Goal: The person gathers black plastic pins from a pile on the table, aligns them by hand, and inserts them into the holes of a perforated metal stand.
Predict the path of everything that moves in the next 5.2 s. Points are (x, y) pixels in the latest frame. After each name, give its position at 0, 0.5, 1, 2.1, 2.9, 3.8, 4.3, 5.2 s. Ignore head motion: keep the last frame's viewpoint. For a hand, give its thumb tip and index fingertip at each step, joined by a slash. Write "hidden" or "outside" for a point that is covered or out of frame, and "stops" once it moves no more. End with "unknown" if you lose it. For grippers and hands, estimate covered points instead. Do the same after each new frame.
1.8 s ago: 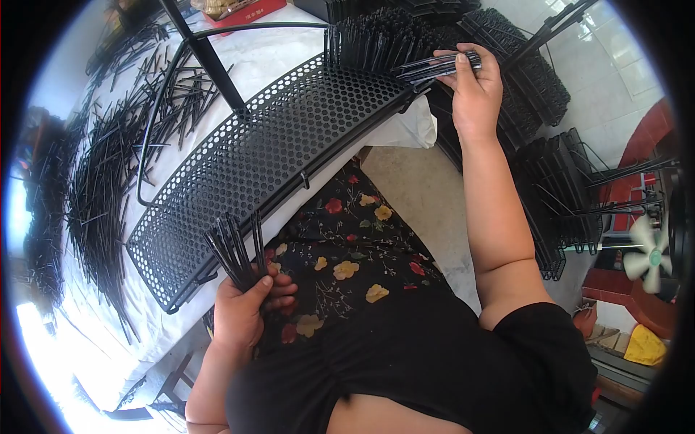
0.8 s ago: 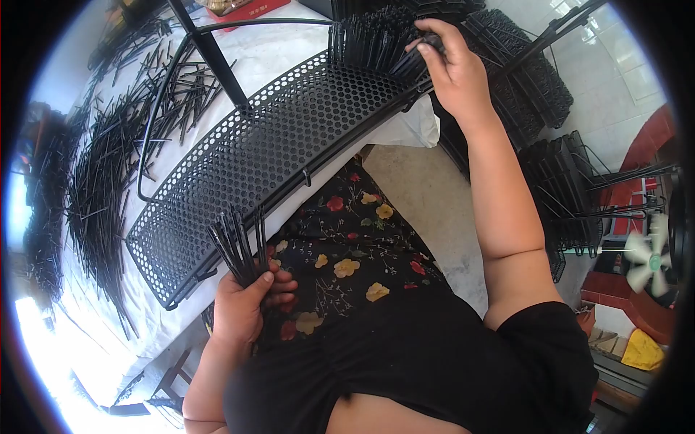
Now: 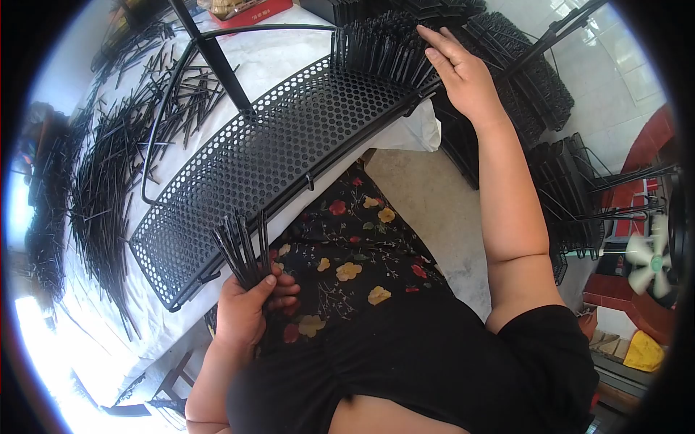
bunch of black plastic pins: (244, 258) (240, 257) (224, 251) (238, 262) (242, 267) (250, 267) (221, 261) (222, 259)
bunch of black plastic pins: hidden hidden hidden (263, 240) (263, 254) (268, 250) (387, 49) (382, 55)
single black plastic pin: hidden (430, 79) (394, 43) hidden hidden hidden hidden hidden
right hand: (429, 50)/(420, 31) (425, 70)/(433, 68) (405, 21)/outside (251, 239)/(250, 242) (242, 243)/(241, 240) (244, 228)/(235, 229) (410, 31)/(403, 19) (401, 39)/(392, 30)

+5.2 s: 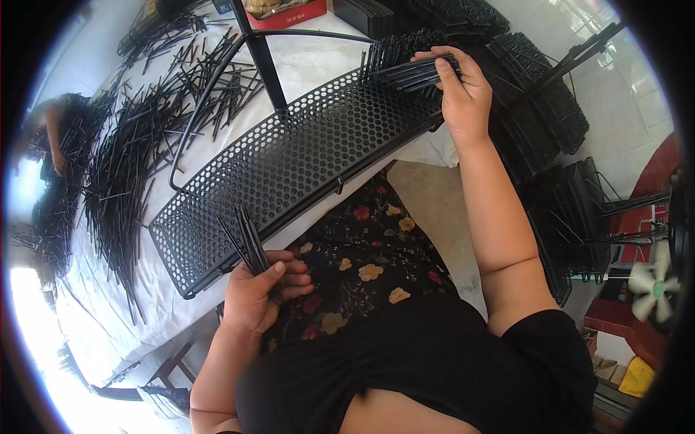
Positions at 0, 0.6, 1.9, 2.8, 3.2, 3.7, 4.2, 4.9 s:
bunch of black plastic pins: (247, 251) (248, 250) (248, 250) (246, 250) (254, 245) (288, 251) (296, 256) (301, 261)
bunch of black plastic pins: (419, 73) (400, 70) (376, 57) hidden hidden hidden hidden hidden
right hand: (438, 60)/(430, 50) (415, 57)/(411, 48) (386, 42)/(383, 39) (412, 48)/(417, 45) (312, 213)/(312, 210) (279, 236)/(271, 229) (280, 246)/(257, 212) (280, 242)/(260, 224)

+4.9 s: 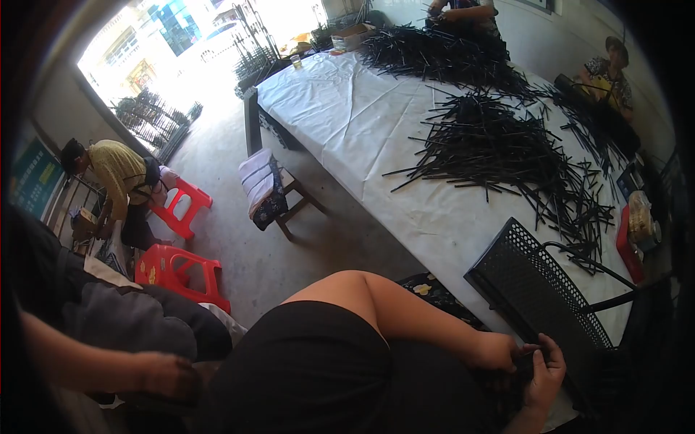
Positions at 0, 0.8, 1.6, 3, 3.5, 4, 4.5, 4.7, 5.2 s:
bunch of black plastic pins: (523, 367) (598, 396) (605, 412) hidden hidden hidden hidden hidden hidden
left hand: (515, 368)/(514, 373) (520, 350)/(536, 335) (519, 319)/(542, 308) (519, 320)/(543, 309) (522, 322)/(540, 306) (460, 188)/(466, 150) (476, 162)/(467, 144) stops
right hand: (537, 351)/(544, 333) (607, 411)/(613, 401) unknown

